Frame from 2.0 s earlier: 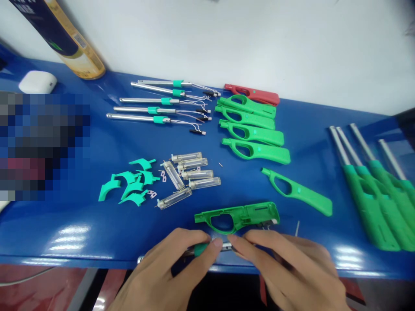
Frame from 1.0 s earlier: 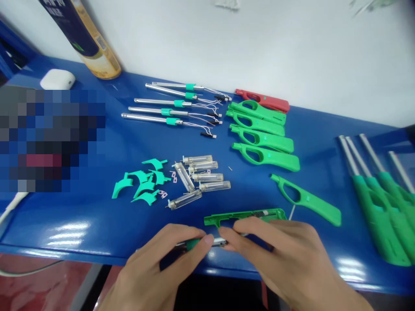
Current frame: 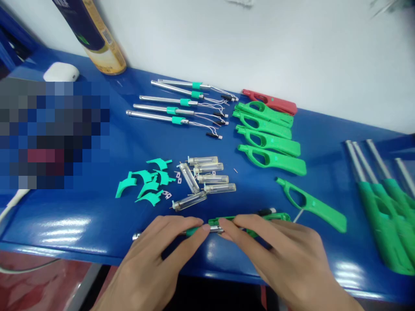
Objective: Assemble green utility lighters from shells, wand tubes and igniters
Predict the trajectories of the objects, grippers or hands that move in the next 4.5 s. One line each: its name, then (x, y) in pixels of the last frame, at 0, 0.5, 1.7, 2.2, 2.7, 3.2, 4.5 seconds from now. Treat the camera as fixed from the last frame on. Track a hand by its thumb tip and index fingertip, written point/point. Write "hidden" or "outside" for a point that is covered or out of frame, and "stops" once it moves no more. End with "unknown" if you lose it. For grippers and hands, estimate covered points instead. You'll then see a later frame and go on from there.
metal wand tube with teal collar and wired igniter: (195, 231) (192, 226) (194, 221) (204, 236) (211, 255) (210, 248) (193, 225)
open green lighter shell half: (251, 220) (255, 222) (256, 223) (256, 222) (260, 228) (260, 228) (251, 220)
left hand: (170, 243)/(207, 232) (170, 240)/(204, 226) (178, 232)/(206, 224) (184, 244)/(214, 235) (196, 249)/(219, 245) (192, 258)/(219, 245) (181, 230)/(211, 227)
right hand: (244, 233)/(224, 225) (237, 231)/(217, 220) (244, 236)/(236, 213) (261, 249)/(242, 229) (264, 272)/(241, 251) (276, 265)/(247, 249) (248, 239)/(223, 219)

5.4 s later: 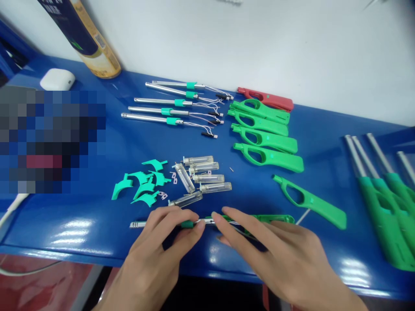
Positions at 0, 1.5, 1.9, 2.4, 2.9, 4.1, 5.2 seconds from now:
metal wand tube with teal collar and wired igniter: (189, 224) (203, 241) (201, 241) (197, 241) (189, 231) (189, 231) (190, 224)
left hand: (177, 230)/(207, 229) (182, 240)/(212, 237) (189, 247)/(212, 236) (192, 244)/(204, 229) (170, 239)/(204, 233) (171, 237)/(203, 233) (168, 238)/(205, 230)
right hand: (238, 237)/(217, 219) (260, 252)/(231, 238) (240, 244)/(224, 230) (249, 256)/(219, 234) (234, 245)/(219, 220) (278, 233)/(263, 227) (281, 241)/(262, 233)

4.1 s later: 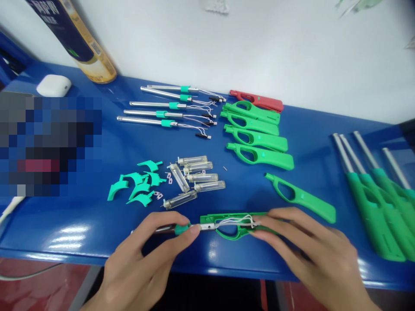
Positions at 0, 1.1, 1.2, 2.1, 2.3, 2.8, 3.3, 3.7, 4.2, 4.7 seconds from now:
metal wand tube with teal collar and wired igniter: (184, 229) (185, 223) stops
teal plastic trigger: (142, 199) (142, 199) (142, 199) (143, 199) (144, 198) (153, 208) (231, 229) (238, 230) (238, 227) (237, 227)
left hand: (166, 235)/(197, 231) (164, 237)/(200, 228) (165, 237)/(199, 227) (134, 201)/(142, 192) (131, 201)/(138, 193) (128, 219)/(142, 206) (199, 237)/(224, 223) (213, 229)/(233, 224) (214, 229)/(232, 223) (213, 226)/(227, 223)
right hand: (270, 229)/(256, 224) (273, 236)/(255, 230) (274, 236)/(254, 230) (277, 246)/(252, 233) (276, 241)/(255, 233) (277, 238)/(257, 231) (276, 239)/(256, 234) (274, 235)/(255, 232) (266, 231)/(252, 229) (272, 233)/(254, 229)

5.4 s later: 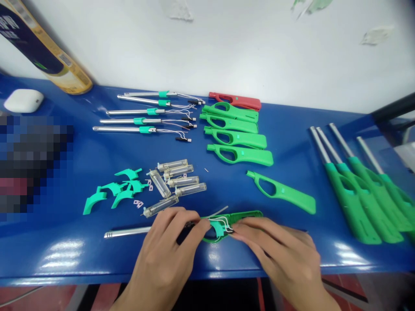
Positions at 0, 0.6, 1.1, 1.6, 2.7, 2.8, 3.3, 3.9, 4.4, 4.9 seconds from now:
clear lighter fuel tank: (192, 188) (192, 188) (192, 188) (192, 188) (199, 196) (200, 196) (212, 204) (209, 230) (209, 235) (208, 240)
small pink plastic lever clip: (139, 205) (139, 205) (139, 205) (139, 205) (139, 204) (138, 204) (134, 208) (174, 224) (189, 235) (192, 243)
left hand: (191, 228)/(208, 224) (205, 235)/(215, 224) (146, 247)/(126, 182) (112, 213)/(120, 188) (129, 209)/(139, 203) (130, 209)/(138, 202) (126, 212)/(132, 207) (163, 223)/(175, 225) (182, 235)/(191, 237) (190, 236)/(171, 257)
right hand: (250, 233)/(235, 231) (245, 237)/(233, 228) (299, 227)/(289, 218) (283, 226)/(256, 215) (207, 193)/(204, 190) (209, 193)/(207, 191) (224, 209)/(213, 196) (231, 234)/(207, 225) (240, 235)/(208, 231) (240, 243)/(205, 224)

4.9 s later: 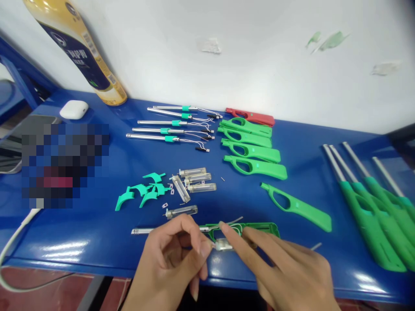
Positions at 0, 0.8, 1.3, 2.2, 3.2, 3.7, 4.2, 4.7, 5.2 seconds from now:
clear lighter fuel tank: (227, 244) (279, 237) (244, 252) (268, 229) (265, 233) (266, 233) (263, 235) (263, 238) (263, 240)
small pink plastic lever clip: (213, 245) (264, 231) (230, 250) (253, 226) (250, 231) (251, 231) hidden hidden hidden
left hand: (216, 237)/(195, 256) (218, 226)/(230, 215) (215, 226)/(230, 225) (236, 223)/(246, 226) (233, 231)/(246, 230) (234, 231)/(247, 231) (233, 239)/(246, 232) (235, 241)/(248, 233) (237, 238)/(250, 240)
right hand: (260, 249)/(225, 229) (287, 247)/(274, 234) (266, 255)/(242, 243) (289, 242)/(270, 222) (286, 243)/(266, 225) (287, 241)/(268, 224) (289, 248)/(265, 227) (292, 249)/(262, 230) (282, 248)/(262, 238)

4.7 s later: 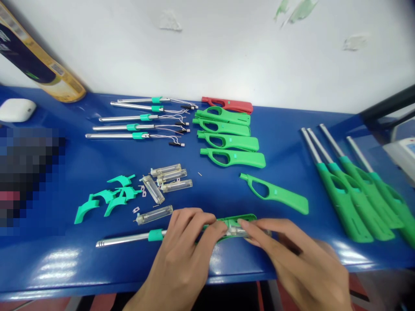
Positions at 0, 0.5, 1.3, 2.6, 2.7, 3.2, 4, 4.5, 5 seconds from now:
clear lighter fuel tank: (241, 232) (241, 234) (240, 235) (245, 223) stops
left hand: (211, 239)/(225, 229) (213, 236)/(226, 237) (208, 239)/(222, 233) (178, 236)/(205, 224) (182, 234)/(205, 226) (207, 247)/(217, 233) (209, 242)/(220, 225) (200, 240)/(225, 227) (202, 242)/(226, 230)
right hand: (269, 239)/(239, 224) (259, 239)/(240, 232) (268, 242)/(241, 229) (263, 228)/(246, 218) (263, 228)/(244, 219) (263, 229)/(242, 217) (273, 226)/(238, 215) stops

